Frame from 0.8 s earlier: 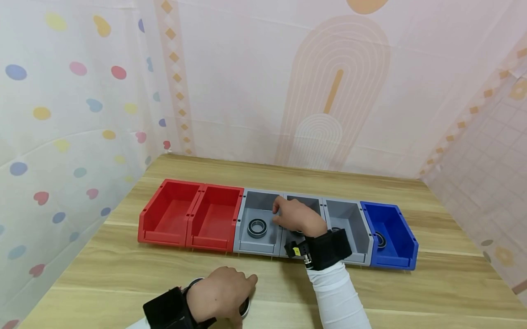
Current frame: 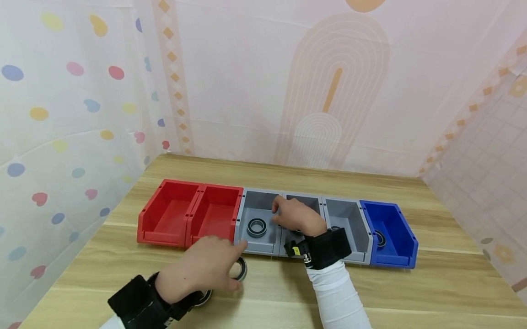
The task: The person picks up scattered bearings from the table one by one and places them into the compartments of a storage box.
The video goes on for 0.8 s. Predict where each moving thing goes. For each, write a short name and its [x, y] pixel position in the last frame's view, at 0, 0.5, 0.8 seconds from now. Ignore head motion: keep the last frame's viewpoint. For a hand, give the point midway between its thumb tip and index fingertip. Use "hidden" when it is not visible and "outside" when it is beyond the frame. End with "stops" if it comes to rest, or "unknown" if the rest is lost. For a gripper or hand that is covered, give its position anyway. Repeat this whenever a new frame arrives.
black and silver ring bearing: [237, 269] [221, 232] [218, 221]
left hand: [232, 267] [215, 235] [211, 225]

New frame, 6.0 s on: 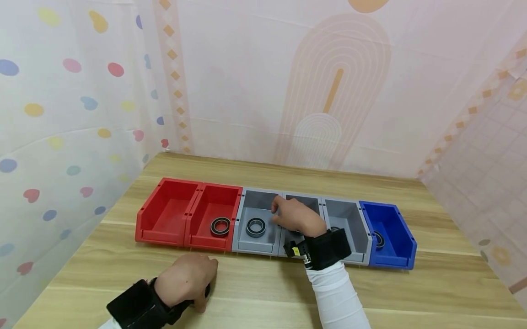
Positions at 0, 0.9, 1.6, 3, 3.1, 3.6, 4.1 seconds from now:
black and silver ring bearing: [199, 292] [223, 236] [207, 212] [168, 195] [172, 198] [176, 204] [177, 213]
left hand: [196, 290] [217, 238] [201, 213] [162, 196] [165, 200] [168, 208] [169, 216]

